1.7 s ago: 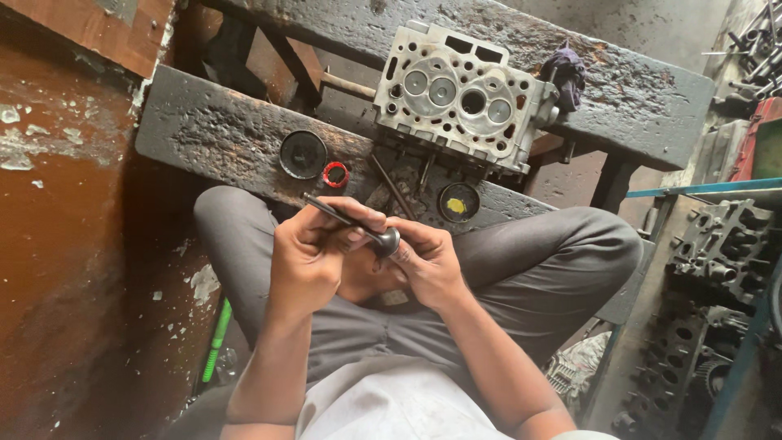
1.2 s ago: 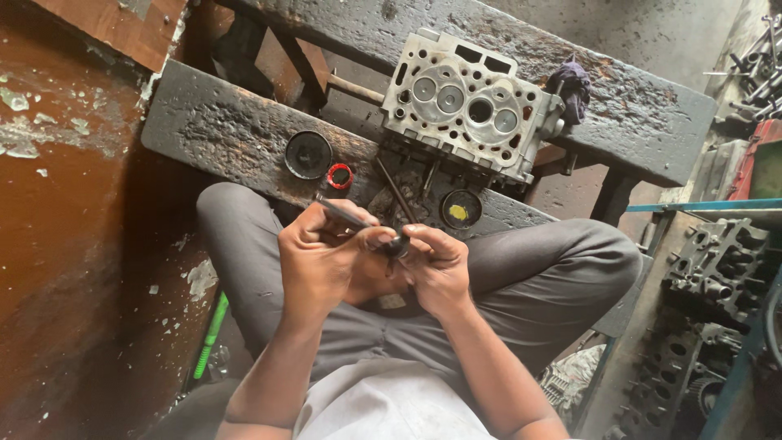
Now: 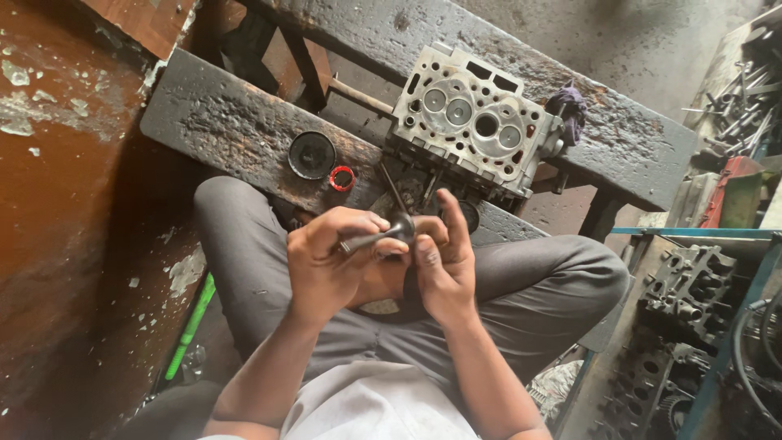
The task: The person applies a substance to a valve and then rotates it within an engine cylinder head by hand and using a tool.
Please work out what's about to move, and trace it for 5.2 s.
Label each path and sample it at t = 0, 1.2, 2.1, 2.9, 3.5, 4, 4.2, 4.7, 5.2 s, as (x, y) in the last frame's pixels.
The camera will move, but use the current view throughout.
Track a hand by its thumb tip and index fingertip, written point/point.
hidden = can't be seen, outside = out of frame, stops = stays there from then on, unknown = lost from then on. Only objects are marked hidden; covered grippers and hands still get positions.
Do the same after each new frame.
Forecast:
metal engine valve: (379, 236) (513, 113) (491, 122) (478, 129) stops
lapping stick with orange suction cup: (396, 196) (396, 196) (396, 196) (396, 196) (396, 196) (415, 182) (438, 183) (515, 188) (636, 197)
dirty grey rag: (386, 207) (386, 207) (391, 210) (392, 198) (365, 222) (366, 212) (416, 178) (459, 127) (471, 129)
left hand: (389, 240)/(378, 231) (394, 232)/(382, 192) (388, 232)/(379, 218) (388, 208)/(375, 193) (356, 193)/(359, 200) (357, 184)/(360, 188) (415, 188)/(404, 163) (480, 148)/(477, 128) (494, 161)/(491, 134)
right hand: (423, 244)/(441, 195) (505, 114)/(531, 91) (484, 127)/(523, 91) (486, 167)/(519, 104) (365, 266)/(372, 255) (406, 243)/(404, 227) (410, 248)/(411, 238) (412, 259)/(412, 244) (530, 238)/(538, 223)

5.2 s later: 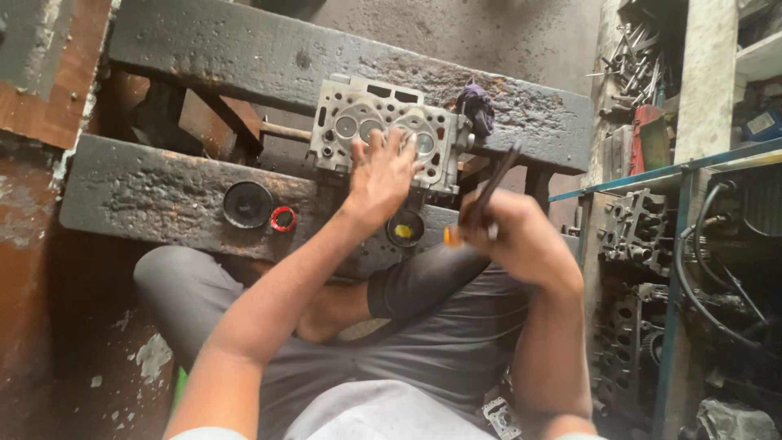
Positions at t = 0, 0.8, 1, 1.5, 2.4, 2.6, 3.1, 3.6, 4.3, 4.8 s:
metal engine valve: (400, 135) (400, 135) (400, 135) (400, 135) hidden hidden hidden hidden (447, 55) (297, 221)
lapping stick with orange suction cup: (481, 198) (387, 121) (380, 114) (389, 111) hidden hidden (404, 118) (407, 97) (546, 39) (365, 125)
dirty grey rag: (389, 141) (331, 225) (336, 226) (329, 230) stops
left hand: (420, 164)/(411, 139) (349, 231)/(342, 224) (355, 237)/(345, 224) (339, 218)/(327, 205) (390, 86)/(390, 47) (371, 44)/(377, 2) (384, 14)/outside (392, 125)/(396, 96) (345, 206)/(346, 195) (273, 214)/(280, 206)
right hand: (459, 233)/(462, 218) (402, 139)/(400, 131) (395, 135)/(397, 126) (391, 135)/(396, 123) (421, 33)/(401, 35) (415, 65)/(396, 55) (420, 118)/(394, 105) (465, 38)/(480, 24) (550, 58)/(544, 58) (355, 193)/(351, 196)

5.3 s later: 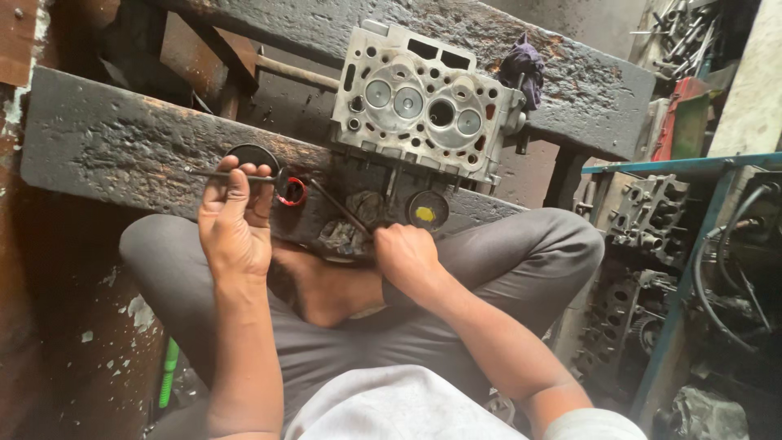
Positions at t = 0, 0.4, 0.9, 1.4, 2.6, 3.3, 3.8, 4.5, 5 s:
metal engine valve: (247, 178) (250, 187) (268, 196) (283, 198) (356, 207) (382, 312) (379, 289) (378, 290) (384, 293)
lapping stick with orange suction cup: (346, 213) (362, 215) (380, 232) stops
left hand: (233, 175)/(231, 162) (267, 179)/(252, 188) (283, 186)/(268, 195) (300, 191)/(287, 197) (366, 226)/(366, 194) (391, 315)/(403, 308) (391, 318)/(395, 313) (390, 315)/(389, 301) (393, 315)/(389, 293)
right hand: (386, 249)/(390, 252) (388, 238)/(397, 238) (412, 233)/(431, 217) (407, 232)/(427, 221) (414, 275)/(445, 215) (417, 335)/(441, 287) (419, 304)/(422, 288) (415, 304)/(408, 292) (420, 307)/(448, 315)

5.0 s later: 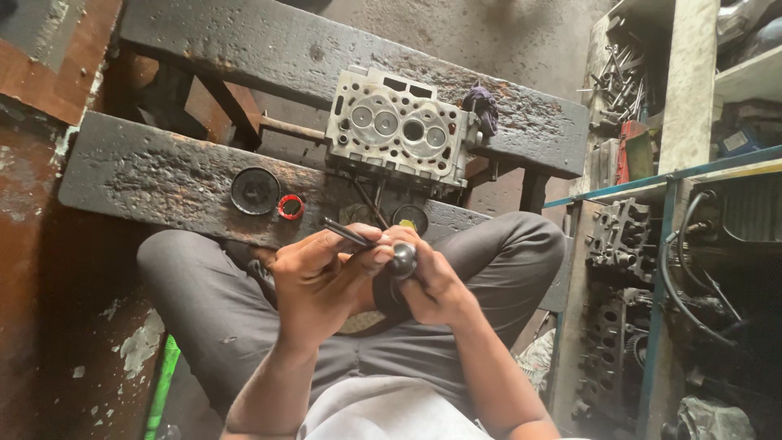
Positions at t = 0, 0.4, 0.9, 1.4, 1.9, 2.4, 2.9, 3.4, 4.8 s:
metal engine valve: (373, 246) (367, 244) (369, 244) (363, 242) (367, 232) (340, 227) (233, 206) (217, 205) (201, 199)
left hand: (379, 252)/(375, 232) (380, 252)/(374, 235) (378, 249)/(369, 236) (376, 238)/(363, 232) (379, 229)/(367, 232) (353, 218)/(340, 226) (247, 191)/(234, 210) (228, 190)/(218, 208) (214, 187)/(205, 202)
right hand: (405, 277)/(422, 251) (413, 278)/(415, 243) (408, 276)/(393, 239) (401, 273)/(394, 243) (396, 264)/(411, 233) (388, 266)/(377, 238) (350, 227)/(365, 162) (346, 236)/(355, 171) (329, 244)/(295, 198)

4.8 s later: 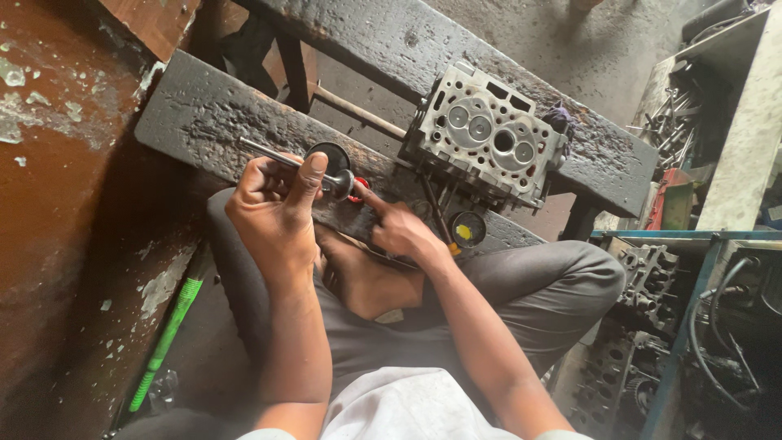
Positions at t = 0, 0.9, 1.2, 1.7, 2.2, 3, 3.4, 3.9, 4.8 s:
metal engine valve: (303, 167) (393, 197) (390, 198) (389, 194) (380, 188) (575, 153) (523, 149) (519, 144) (489, 146)
dirty grey rag: (415, 241) (415, 241) (415, 241) (415, 241) (415, 241) (415, 241) (413, 224) (422, 221) (413, 211)
left hand: (321, 158)/(303, 170) (409, 205)/(409, 185) (402, 203)/(410, 185) (402, 198)/(404, 186) (403, 194)/(400, 183) (432, 209)/(425, 203) (406, 261)/(408, 225) (400, 220)/(408, 209) (385, 209)/(387, 218)
right hand: (382, 231)/(357, 178) (461, 273)/(447, 203) (462, 267)/(440, 198) (459, 264)/(432, 198) (460, 235)/(459, 178) (585, 166)/(682, 162) (533, 158)/(579, 142) (519, 156)/(557, 131) (393, 259)/(393, 242)

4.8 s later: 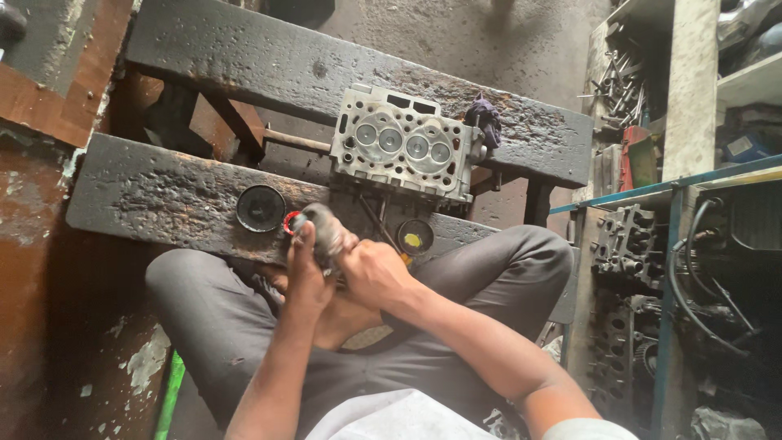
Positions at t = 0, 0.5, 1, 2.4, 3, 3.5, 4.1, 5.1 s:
lapping stick with orange suction cup: (382, 229) (382, 229) (378, 214) (549, 148) (545, 151) (547, 151) (457, 220) (505, 192)
dirty grey rag: (323, 232) (321, 231) (343, 204) (395, 151) (390, 154) (390, 160) (460, 165) (407, 190)
left hand: (312, 232)/(321, 240) (314, 206)/(323, 234) (313, 201)/(326, 192) (455, 175)/(413, 160) (453, 178)/(410, 156) (456, 179)/(415, 158) (412, 141)/(424, 177) (353, 175)/(366, 185)
right hand: (347, 276)/(342, 259) (345, 284)/(324, 261) (380, 254)/(381, 255) (528, 180)/(578, 123) (532, 168)/(549, 118) (530, 168)/(540, 120) (435, 207)/(446, 154) (525, 167)/(467, 178)

